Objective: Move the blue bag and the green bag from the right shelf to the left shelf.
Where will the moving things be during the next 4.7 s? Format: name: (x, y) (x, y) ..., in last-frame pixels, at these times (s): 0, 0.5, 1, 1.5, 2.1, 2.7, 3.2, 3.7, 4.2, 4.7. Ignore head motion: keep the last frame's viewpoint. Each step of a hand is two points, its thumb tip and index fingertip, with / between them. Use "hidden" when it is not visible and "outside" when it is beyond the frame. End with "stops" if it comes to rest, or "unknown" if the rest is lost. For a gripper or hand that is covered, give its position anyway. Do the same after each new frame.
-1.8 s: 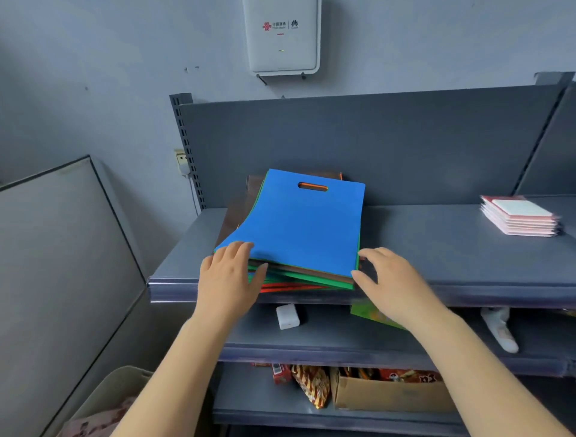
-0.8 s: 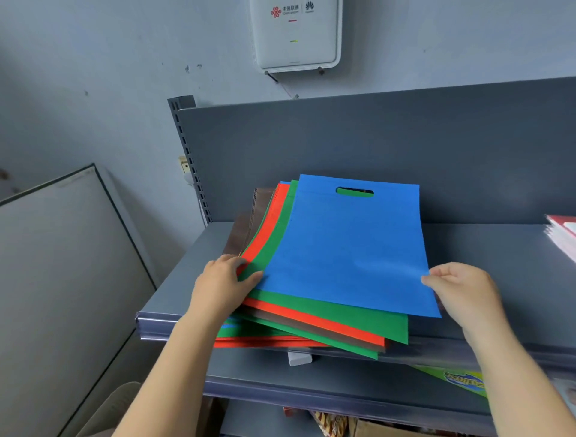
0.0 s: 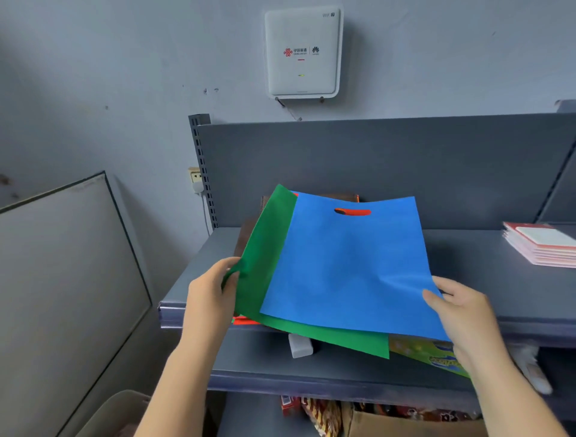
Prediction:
blue bag: (353, 264) (325, 310) outside hidden hidden hidden hidden hidden hidden hidden
green bag: (265, 261) (192, 278) outside hidden hidden hidden hidden hidden hidden hidden
left hand: (229, 275)/(239, 262) (96, 395)/(93, 385) unknown
right hand: (422, 291)/(414, 278) (429, 386)/(410, 356) outside unknown

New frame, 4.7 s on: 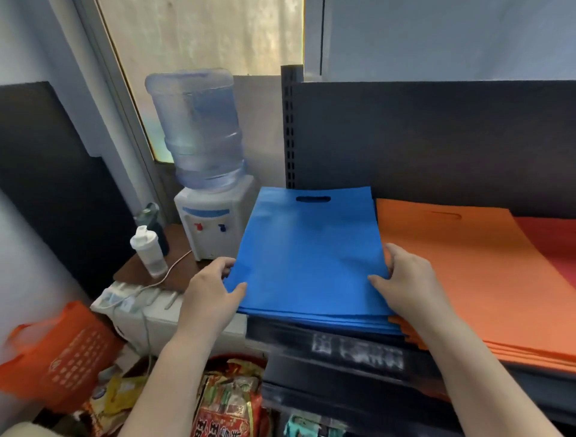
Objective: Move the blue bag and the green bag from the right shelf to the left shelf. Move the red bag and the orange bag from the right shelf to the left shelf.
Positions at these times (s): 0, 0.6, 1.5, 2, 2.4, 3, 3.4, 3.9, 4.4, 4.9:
blue bag: (311, 248) (322, 255) stops
left hand: (242, 282)/(236, 263) (362, 234)/(355, 200) unknown
right hand: (370, 271)/(375, 250) (455, 259)/(476, 228) unknown

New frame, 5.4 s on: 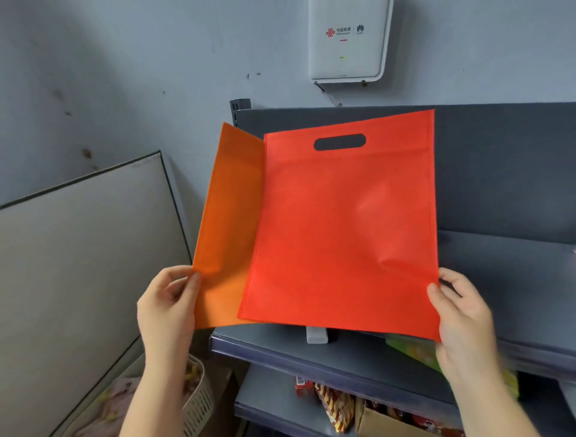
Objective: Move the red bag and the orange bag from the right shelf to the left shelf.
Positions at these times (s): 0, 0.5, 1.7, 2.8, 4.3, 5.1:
red bag: (347, 225) (202, 305) hidden hidden hidden hidden
orange bag: (232, 230) outside hidden hidden hidden hidden
left hand: (195, 271)/(200, 275) outside unknown
right hand: (429, 282)/(425, 271) (309, 357)/(301, 355) unknown

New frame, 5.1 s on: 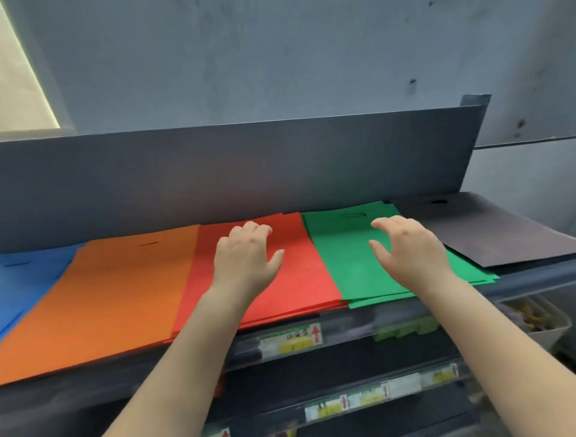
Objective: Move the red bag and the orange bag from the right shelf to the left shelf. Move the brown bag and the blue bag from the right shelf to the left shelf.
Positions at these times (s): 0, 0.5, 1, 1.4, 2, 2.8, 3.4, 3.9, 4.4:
left hand: (281, 243)/(268, 223) outside/(558, 206) outside outside outside outside outside outside (539, 249)/(549, 246)
right hand: (371, 237)/(373, 218) outside outside outside outside outside outside outside outside

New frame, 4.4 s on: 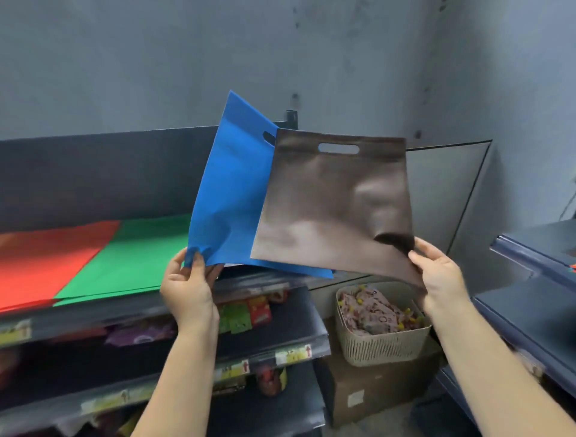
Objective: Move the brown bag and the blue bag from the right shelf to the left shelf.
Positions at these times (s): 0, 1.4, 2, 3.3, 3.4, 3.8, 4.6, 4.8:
brown bag: (337, 203) (272, 232) stops
blue bag: (237, 189) (77, 287) outside outside outside outside stops
left hand: (195, 252)/(191, 249) outside outside outside outside outside outside outside/(14, 223)
right hand: (409, 256)/(399, 238) (171, 318)/(185, 325) outside outside outside outside outside outside/(31, 226)

